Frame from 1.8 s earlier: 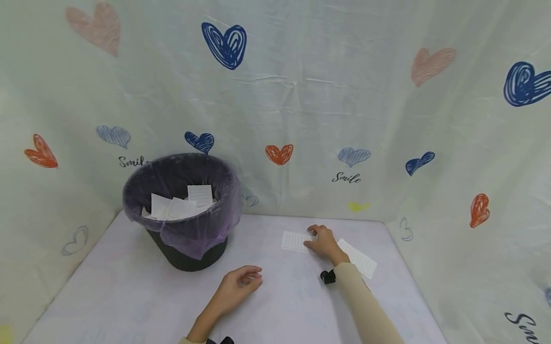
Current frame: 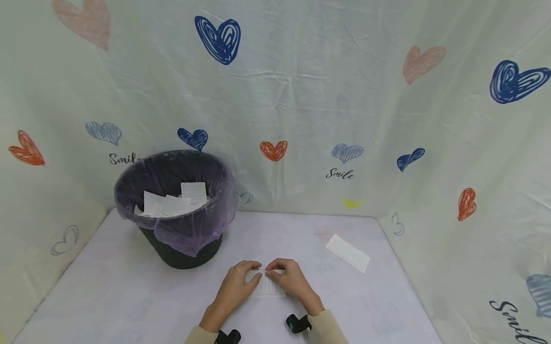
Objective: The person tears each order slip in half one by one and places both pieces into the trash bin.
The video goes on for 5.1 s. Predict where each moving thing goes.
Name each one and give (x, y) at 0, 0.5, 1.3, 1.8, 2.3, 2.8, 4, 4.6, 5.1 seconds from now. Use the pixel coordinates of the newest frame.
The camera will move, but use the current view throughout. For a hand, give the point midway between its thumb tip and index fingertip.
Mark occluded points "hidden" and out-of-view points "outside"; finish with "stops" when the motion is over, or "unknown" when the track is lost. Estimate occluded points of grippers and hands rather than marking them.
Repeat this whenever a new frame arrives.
white lined order slip: (265, 285) (265, 287) (263, 290) (264, 286) (263, 284) (264, 280) (260, 274) (261, 272) (261, 269)
left hand: (257, 273) (260, 276) (258, 276) (258, 275) (257, 273) (253, 272) (240, 270) (240, 269) (235, 266)
right hand: (262, 275) (261, 276) (262, 278) (266, 276) (266, 274) (271, 271) (276, 270) stops

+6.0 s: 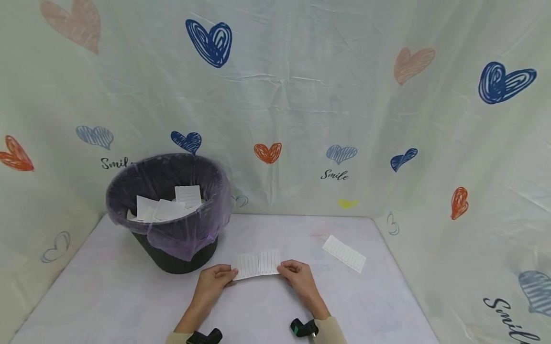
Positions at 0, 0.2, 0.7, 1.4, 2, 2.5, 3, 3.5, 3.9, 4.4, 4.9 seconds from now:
white lined order slip: (257, 265) (257, 264) (262, 262) (263, 260) (262, 257) (262, 251) (252, 240) (241, 225) (229, 211) (214, 199) (203, 188)
left hand: (233, 273) (233, 274) (230, 273) (231, 273) (230, 275) (230, 271) (215, 257) (196, 241) (175, 225) (154, 216) (135, 201)
right hand: (275, 270) (276, 271) (277, 269) (277, 269) (277, 263) (278, 253) (270, 242) (261, 229) (251, 217) (237, 205) (228, 193)

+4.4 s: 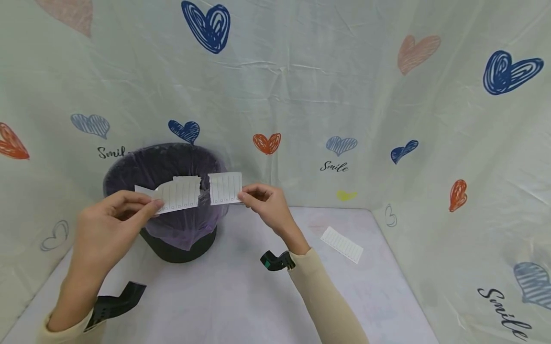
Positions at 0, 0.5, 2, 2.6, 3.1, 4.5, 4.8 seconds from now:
white lined order slip: (212, 190) (200, 179) (177, 179) (176, 177) (172, 175) hidden hidden
left hand: (151, 207) (132, 191) (122, 192) (121, 189) (116, 183) (176, 203) (207, 226)
right hand: (235, 196) (226, 184) (200, 175) (198, 174) (196, 173) (236, 189) (254, 201)

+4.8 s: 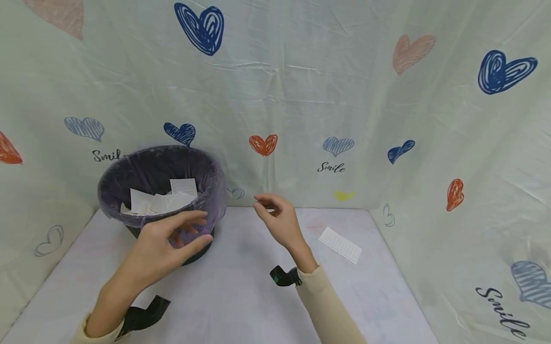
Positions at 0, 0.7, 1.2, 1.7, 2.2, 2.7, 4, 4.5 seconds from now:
white lined order slip: (340, 246) (340, 246) (340, 246) (340, 246) (338, 245) (326, 247) (274, 265) (263, 272)
left hand: (203, 229) (240, 265) (240, 278) (244, 279) (244, 285) (245, 284) (256, 272) (255, 264)
right hand: (251, 203) (289, 233) (325, 238) (349, 239) (343, 248) (334, 247) (277, 260) (263, 267)

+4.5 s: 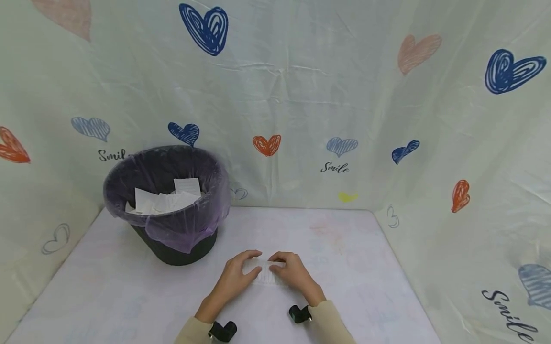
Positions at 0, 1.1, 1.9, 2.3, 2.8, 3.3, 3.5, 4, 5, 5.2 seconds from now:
white lined order slip: (266, 272) (261, 281) (261, 285) (261, 285) (260, 282) (260, 279) (261, 279) (260, 276) (259, 269) (259, 269)
left hand: (257, 264) (256, 272) (255, 275) (255, 273) (253, 270) (253, 269) (252, 269) (250, 267) (241, 264) (240, 264)
right hand: (266, 267) (259, 273) (257, 276) (258, 275) (260, 272) (261, 270) (262, 269) (262, 268) (276, 268) (275, 268)

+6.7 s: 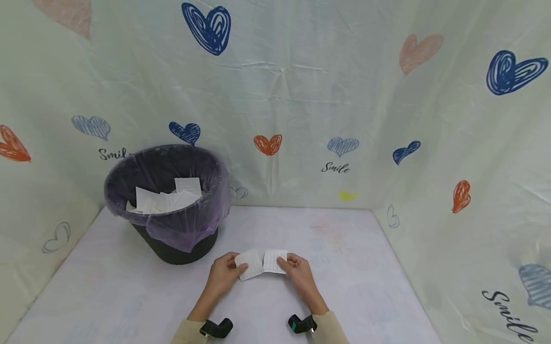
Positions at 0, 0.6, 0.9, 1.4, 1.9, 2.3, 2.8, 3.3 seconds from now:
right hand: (275, 262) (273, 264) (274, 265) (273, 267) (278, 264) (278, 266) (279, 262) (272, 248)

